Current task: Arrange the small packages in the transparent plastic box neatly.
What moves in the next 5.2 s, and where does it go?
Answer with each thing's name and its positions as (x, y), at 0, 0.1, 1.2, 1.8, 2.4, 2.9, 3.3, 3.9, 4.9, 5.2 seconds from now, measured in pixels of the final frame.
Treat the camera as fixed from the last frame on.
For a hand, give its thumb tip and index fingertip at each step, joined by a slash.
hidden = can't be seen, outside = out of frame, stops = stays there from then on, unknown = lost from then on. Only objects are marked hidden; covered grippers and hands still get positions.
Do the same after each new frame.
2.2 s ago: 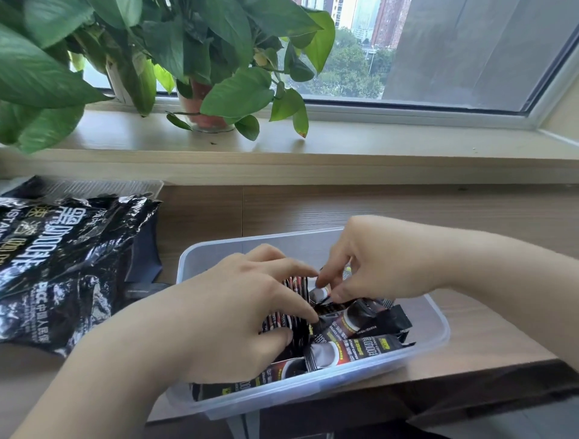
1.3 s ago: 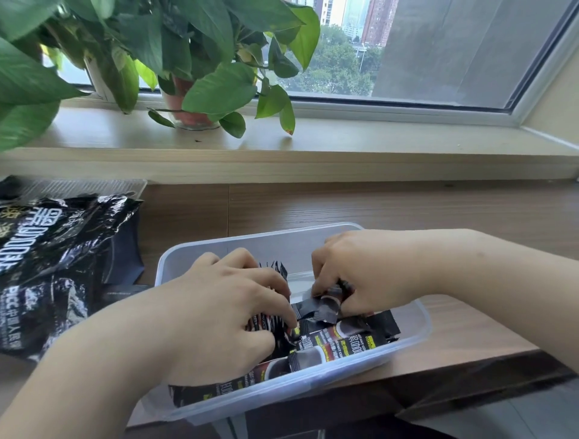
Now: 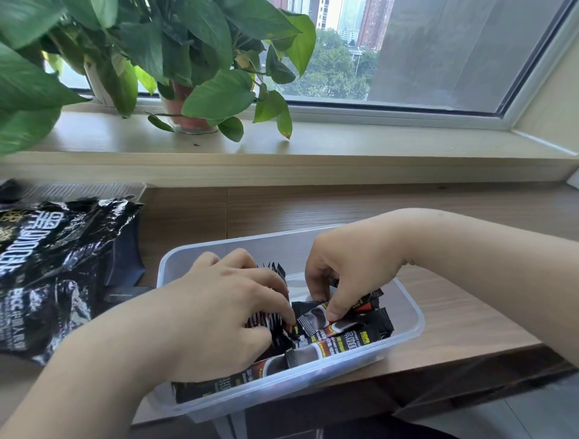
stack of black coffee sachets: (333, 312) (332, 311) (286, 267) (263, 295) (259, 268) (269, 258) (270, 247) (269, 240) (255, 243) (261, 246)
left hand: (269, 323)/(309, 317) (270, 320)/(309, 315) (294, 269)/(279, 258) (249, 278)/(250, 280) (241, 254)/(249, 255) (244, 253)/(255, 235) (239, 248)/(250, 232) (250, 241)/(250, 221) (242, 241)/(255, 238) (258, 214)/(259, 242)
right hand: (321, 315)/(319, 299) (320, 312)/(318, 298) (276, 286)/(278, 278) (334, 281)/(299, 249) (350, 290)/(324, 270) (318, 266)/(304, 249) (290, 263)/(286, 217) (286, 243)/(283, 219) (275, 214)/(267, 239) (288, 196)/(269, 222)

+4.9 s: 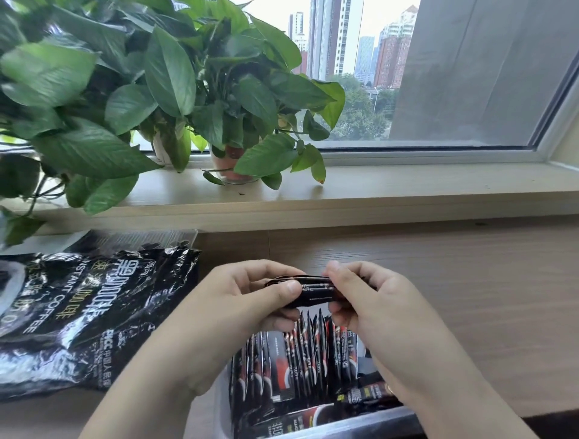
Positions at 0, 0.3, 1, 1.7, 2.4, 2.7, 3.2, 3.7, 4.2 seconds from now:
stack of black coffee sachets: (309, 290) (316, 293) (310, 291) (327, 302) (336, 300) (413, 288) (409, 295) (403, 297) (397, 307)
left hand: (300, 289)/(310, 285) (314, 265)/(317, 290) (310, 273)/(306, 288) (321, 289)/(320, 288) (302, 256)/(307, 275) (298, 265)/(307, 277) (338, 329)/(371, 349) (321, 339)/(348, 351) (324, 351)/(348, 353)
right hand: (326, 262)/(319, 285) (338, 246)/(320, 270) (321, 255)/(316, 281) (323, 326)/(320, 309) (342, 324)/(347, 320) (410, 294)/(422, 302) (413, 301)/(421, 311) (407, 303)/(416, 309) (398, 312)/(412, 319)

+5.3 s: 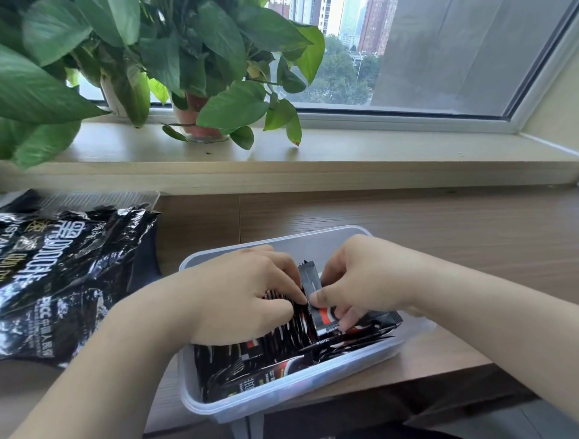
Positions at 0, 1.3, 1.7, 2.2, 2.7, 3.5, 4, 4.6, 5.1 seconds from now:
stack of black coffee sachets: (317, 297) (311, 296) (318, 311) hidden hidden hidden hidden hidden hidden
small bunch of black coffee sachets: hidden hidden hidden (348, 317) (353, 319) (363, 269) (349, 266) (343, 287) (339, 284)
left hand: (284, 300)/(317, 301) (287, 312)/(332, 304) (289, 315)/(342, 306) (298, 319)/(335, 316) (297, 315)/(334, 315) (302, 320)/(344, 306) (313, 322)/(349, 300) (307, 319)/(339, 279) (312, 323)/(354, 288)
right hand: (305, 294)/(316, 294) (313, 292)/(317, 295) (331, 309)/(317, 301) (351, 313)/(348, 301) (355, 321)/(354, 311) (371, 267)/(386, 270) (367, 277)/(382, 273) (328, 278)/(360, 296) (327, 276)/(332, 257)

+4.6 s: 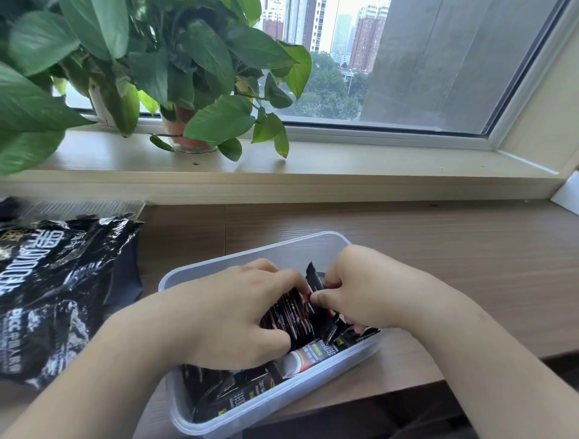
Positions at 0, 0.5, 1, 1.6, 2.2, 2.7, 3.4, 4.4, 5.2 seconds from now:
small bunch of black coffee sachets: (324, 299) (320, 295) (323, 315) (319, 311) (322, 317) (319, 316) (326, 304) (322, 314) hidden
left hand: (286, 331)/(319, 291) (291, 335)/(335, 299) (274, 295)/(294, 282) (288, 369)/(301, 302) (278, 332)/(299, 306) (275, 324)/(313, 297) (283, 339)/(328, 296) (294, 333)/(336, 306) (291, 296)/(329, 292)
right hand: (309, 290)/(341, 308) (309, 288)/(315, 268) (322, 305)/(332, 292) (302, 312)/(316, 301) (295, 312)/(319, 317) (300, 298)/(307, 303) (326, 308)/(325, 285) (335, 302)/(318, 296) (356, 297)/(328, 289)

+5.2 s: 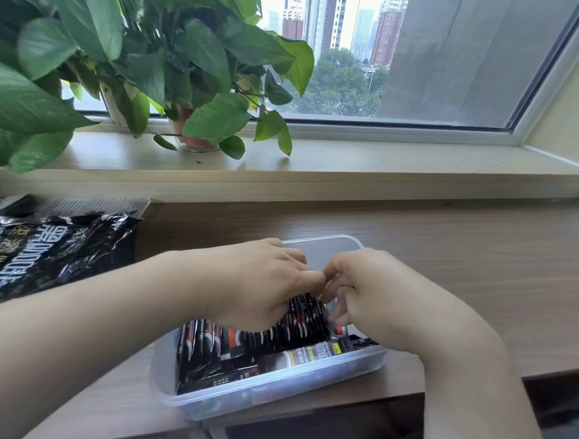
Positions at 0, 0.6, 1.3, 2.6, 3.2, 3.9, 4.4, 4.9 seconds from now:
left hand: (276, 295)/(319, 292) (307, 296)/(315, 315) (318, 288)/(332, 291) (328, 298)/(355, 293) (317, 283)/(339, 302) (231, 221)/(252, 232) (160, 286)/(163, 285) (160, 307)/(172, 305)
right hand: (346, 298)/(317, 289) (356, 267)/(364, 270) (355, 263)/(365, 267) (356, 263)/(366, 267) (356, 262)/(365, 267) (356, 247)/(367, 256) (227, 291)/(253, 300) (213, 305)/(233, 306)

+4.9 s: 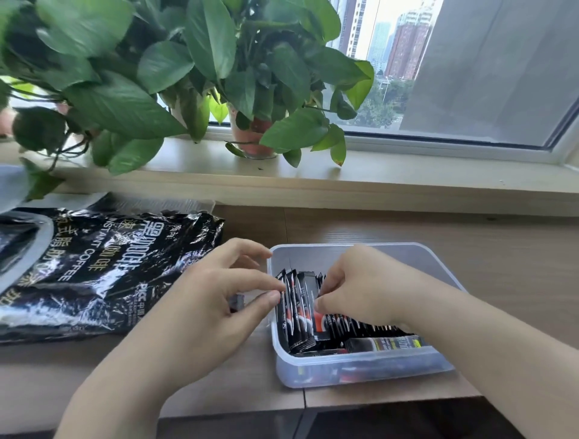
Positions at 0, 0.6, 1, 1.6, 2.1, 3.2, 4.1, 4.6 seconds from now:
thick bundle of black coffee sachets: (300, 308) (293, 305) (290, 303) (290, 302) (412, 272) (418, 307) (432, 312) (432, 312)
left hand: (287, 298)/(288, 298) (285, 307)/(293, 285) (283, 307)/(286, 270) (284, 305)/(284, 276) (281, 305)/(283, 275) (283, 302)/(283, 265) (417, 290)/(443, 296) (399, 309)/(438, 308)
right hand: (309, 300)/(322, 303) (285, 281)/(304, 302) (278, 292)/(300, 302) (281, 287)/(309, 293) (390, 251)/(440, 255) (403, 297)/(426, 313) (468, 267)/(473, 245) (466, 279)/(466, 257)

